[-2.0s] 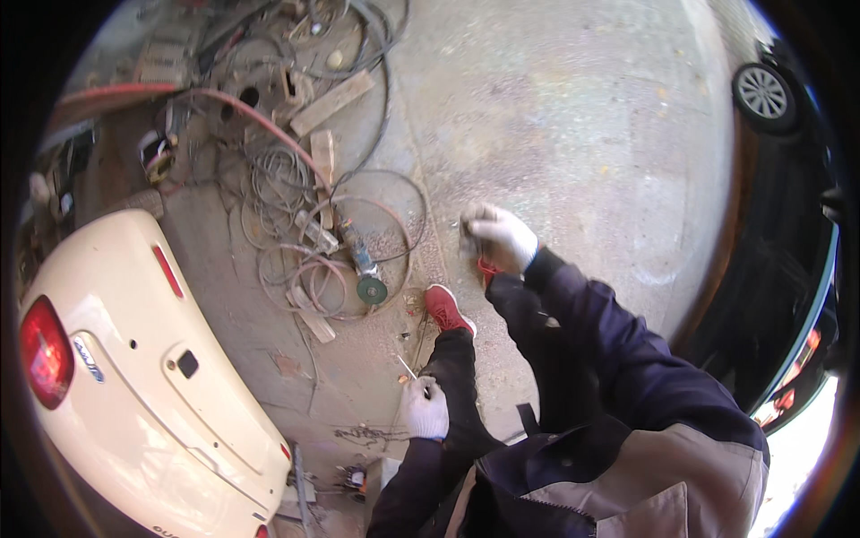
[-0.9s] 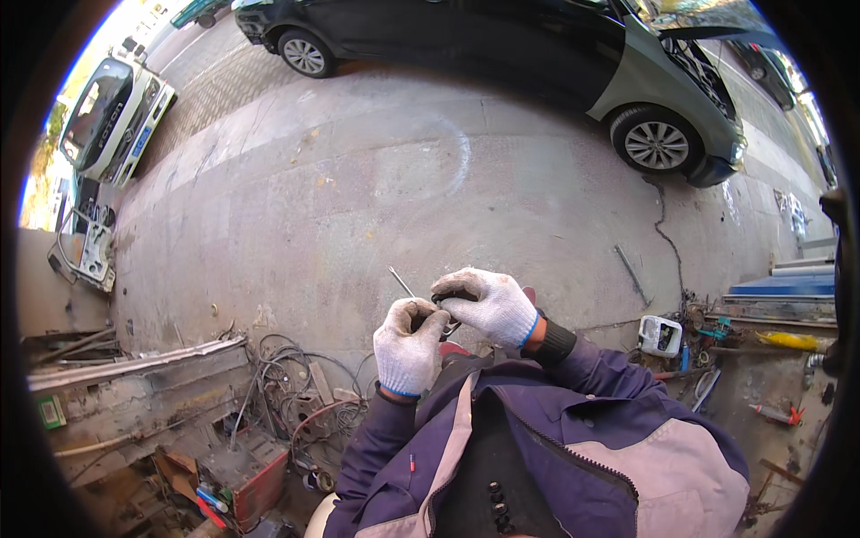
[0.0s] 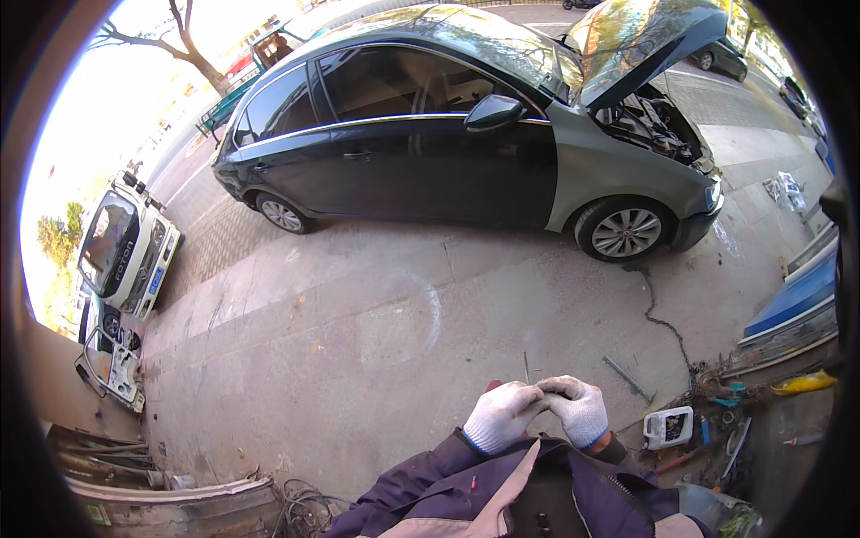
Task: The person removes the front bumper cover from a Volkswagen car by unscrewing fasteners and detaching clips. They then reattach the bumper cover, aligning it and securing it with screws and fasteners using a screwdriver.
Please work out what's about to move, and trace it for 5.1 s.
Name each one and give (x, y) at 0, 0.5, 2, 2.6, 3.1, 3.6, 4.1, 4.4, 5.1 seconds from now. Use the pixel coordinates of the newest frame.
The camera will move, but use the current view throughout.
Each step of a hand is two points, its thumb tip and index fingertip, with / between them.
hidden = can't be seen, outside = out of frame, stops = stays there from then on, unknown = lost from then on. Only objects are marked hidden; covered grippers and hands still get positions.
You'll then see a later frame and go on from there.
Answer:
silver L-shaped Torx key: (527, 373) (563, 323) (725, 197) (739, 181) (736, 172) (714, 164) (708, 163) (715, 164) (720, 173)
small black fastener: hidden hidden (737, 220) (746, 200) (755, 197) hidden hidden hidden hidden
left hand: (542, 407)/(538, 397) (564, 359)/(564, 349) (723, 198)/(724, 204) (739, 184)/(739, 188) (739, 176)/(739, 180) (718, 167)/(718, 170) (714, 168)/(712, 168) (722, 167)/(719, 168) (727, 176)/(724, 177)
right hand: (544, 400)/(538, 390) (574, 344)/(570, 334) (740, 224)/(739, 216) (749, 203)/(747, 198) (757, 199)/(753, 195) (735, 191)/(730, 190) (708, 176)/(703, 175) (701, 174)/(697, 171) (694, 153)/(689, 151)

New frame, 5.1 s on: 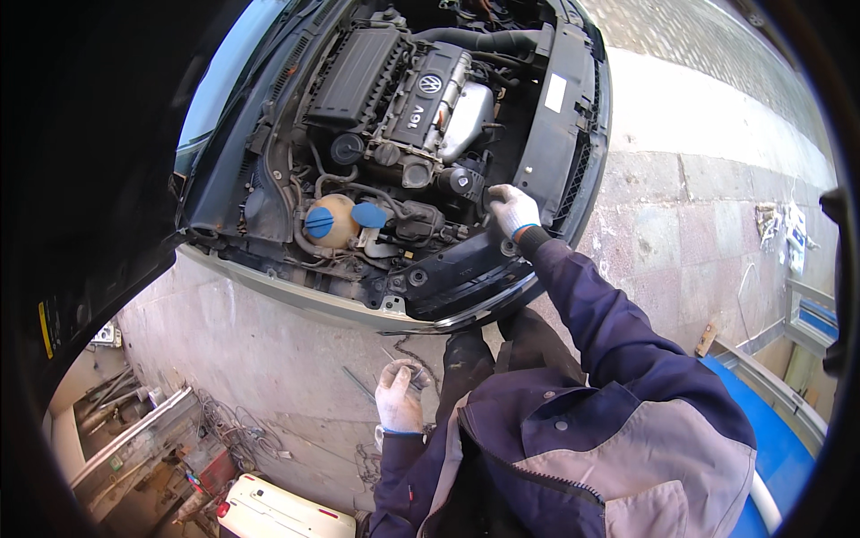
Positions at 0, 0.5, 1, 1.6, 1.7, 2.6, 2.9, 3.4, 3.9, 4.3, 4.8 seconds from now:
silver L-shaped Torx key: (390, 358) (376, 389) (359, 359) (433, 286) (439, 282) (432, 313) (426, 317) (422, 328) (423, 331) (423, 332) (416, 332)
small black fastener: hidden hidden hidden hidden (471, 287) (508, 246) (513, 244) stops
left hand: (403, 370)/(404, 363) (387, 399)/(389, 392) (374, 369)/(376, 363) (454, 298)/(456, 291) (460, 295)/(462, 286) (454, 327)/(450, 320) (448, 332)/(444, 325) (443, 339)/(440, 332) (442, 344)/(441, 337) stops
right hand: (494, 201)/(491, 190) (420, 180)/(414, 173) (431, 195)/(430, 181) (464, 301)/(465, 288) (475, 291)/(475, 280) (512, 253)/(511, 247) (516, 249)/(519, 243) (519, 247)/(520, 242) (521, 245)/(523, 240) stops

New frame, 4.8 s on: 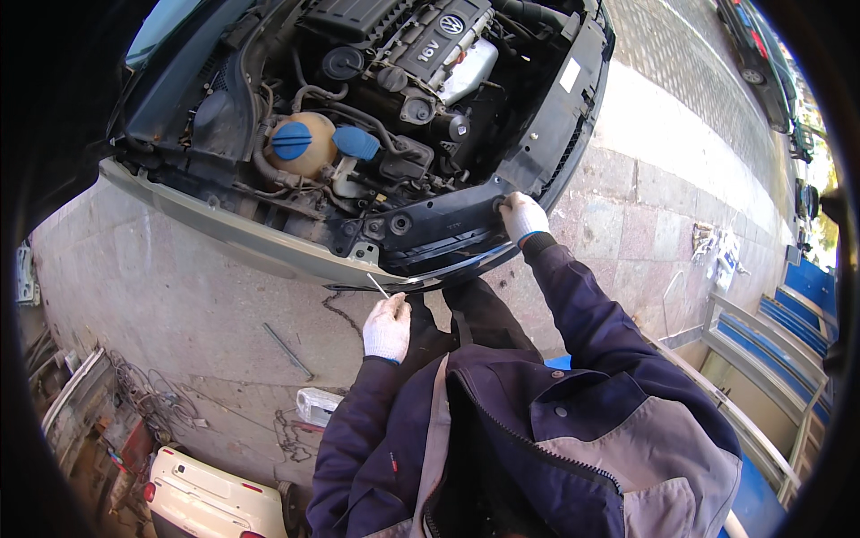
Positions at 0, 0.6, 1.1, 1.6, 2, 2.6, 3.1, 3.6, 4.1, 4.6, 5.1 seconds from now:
silver L-shaped Torx key: (382, 289) (297, 198) (294, 190) stops
left hand: (405, 305)/(401, 295) (324, 219)/(318, 205) (316, 210)/(312, 202) (317, 210)/(312, 205) (315, 209)/(311, 207) (312, 208)/(310, 206) stops

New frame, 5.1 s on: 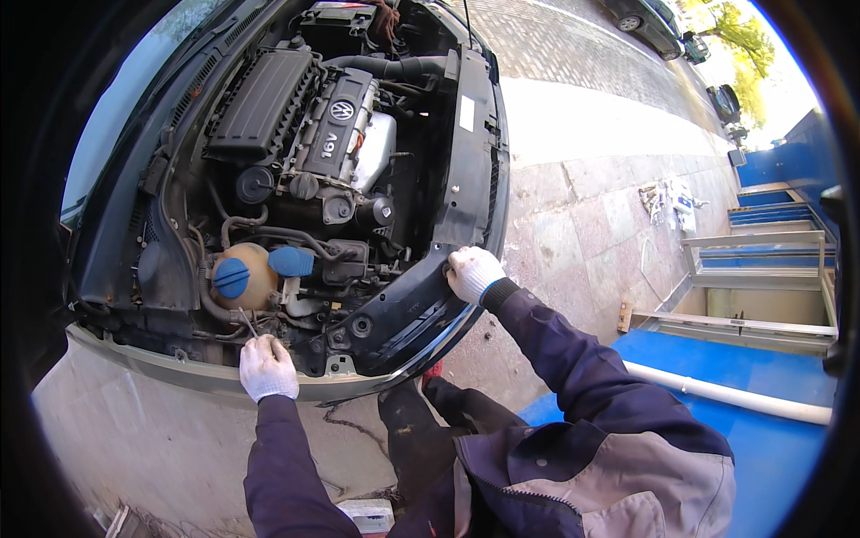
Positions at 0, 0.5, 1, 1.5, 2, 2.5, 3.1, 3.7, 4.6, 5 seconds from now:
right hand: (449, 268)/(460, 267) (446, 270)/(454, 271) (444, 274)/(453, 272) (445, 276)/(453, 276) (448, 273)/(453, 273) (448, 269)/(461, 267) (451, 265)/(459, 264) (451, 266)/(462, 265) (453, 267)/(462, 267) (419, 231)/(425, 228)

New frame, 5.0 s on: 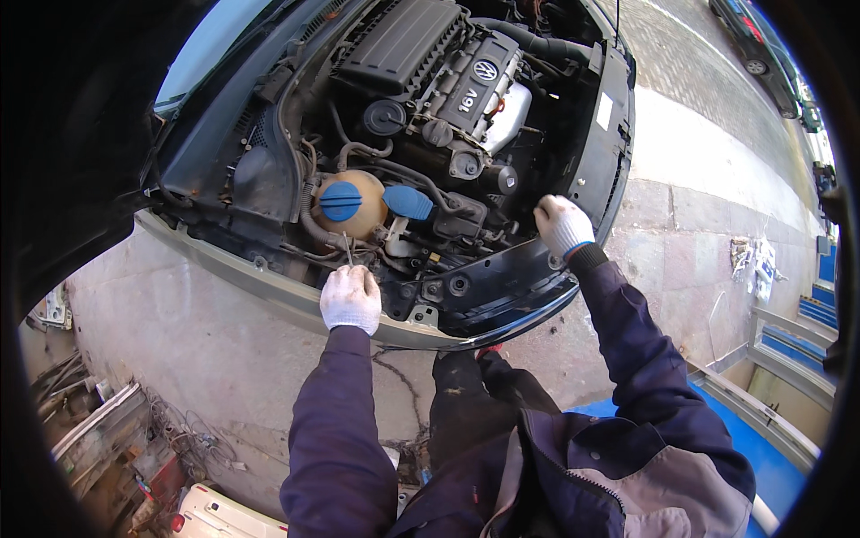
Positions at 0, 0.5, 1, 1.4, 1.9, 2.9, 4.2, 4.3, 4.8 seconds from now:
silver L-shaped Torx key: (349, 253) (355, 252) (361, 249) (370, 246) (384, 246) (372, 262) (598, 410) (604, 410) (604, 414)
left hand: (367, 274)/(363, 273) (372, 276)/(368, 275) (380, 273)/(372, 275) (389, 267)/(381, 272) (401, 270)/(391, 275) (401, 294)/(398, 287) (589, 438)/(587, 424) (592, 439)/(591, 426) (590, 441)/(591, 433)
right hand: (537, 211)/(542, 209) (476, 168)/(480, 161) (427, 146)/(422, 136) (242, 174)/(248, 165) (245, 163)/(251, 158) (475, 309)/(474, 311) (607, 437)/(602, 414) (607, 436)/(601, 414) (606, 422)/(592, 408)

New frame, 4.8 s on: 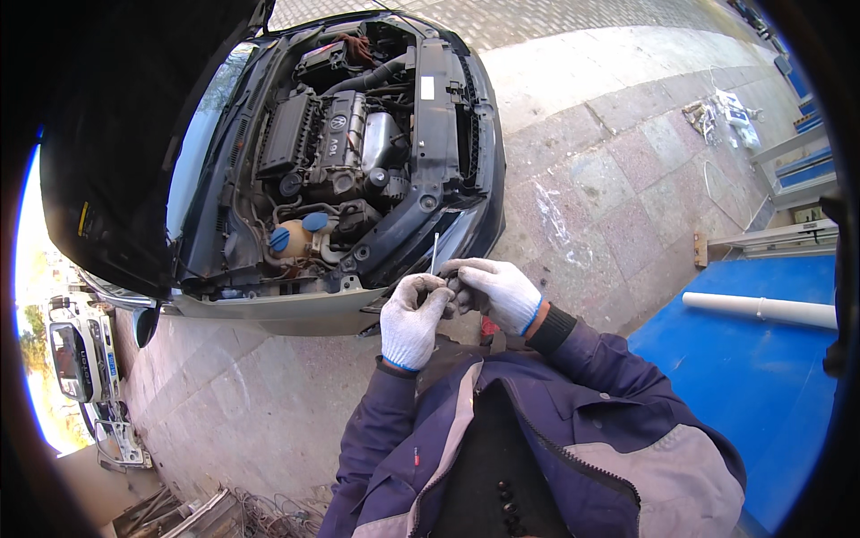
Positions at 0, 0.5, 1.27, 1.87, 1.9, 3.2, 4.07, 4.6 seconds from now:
silver L-shaped Torx key: (434, 260) (447, 268) (449, 290) (425, 291) (422, 287) (447, 298) (457, 292) (436, 293)
left hand: (443, 291)/(441, 284) (449, 298)/(449, 290) (455, 321)/(453, 315) (450, 321)/(440, 307) (449, 321)/(439, 307) (463, 320)/(461, 310) (450, 311)/(459, 299) (450, 318)/(456, 305)
right hand: (463, 273)/(444, 268) (464, 277)/(447, 278) (469, 320)/(457, 306) (459, 322)/(452, 309) (459, 320)/(451, 308) (474, 326)/(463, 315) (472, 323)/(475, 313) (471, 327)/(478, 321)

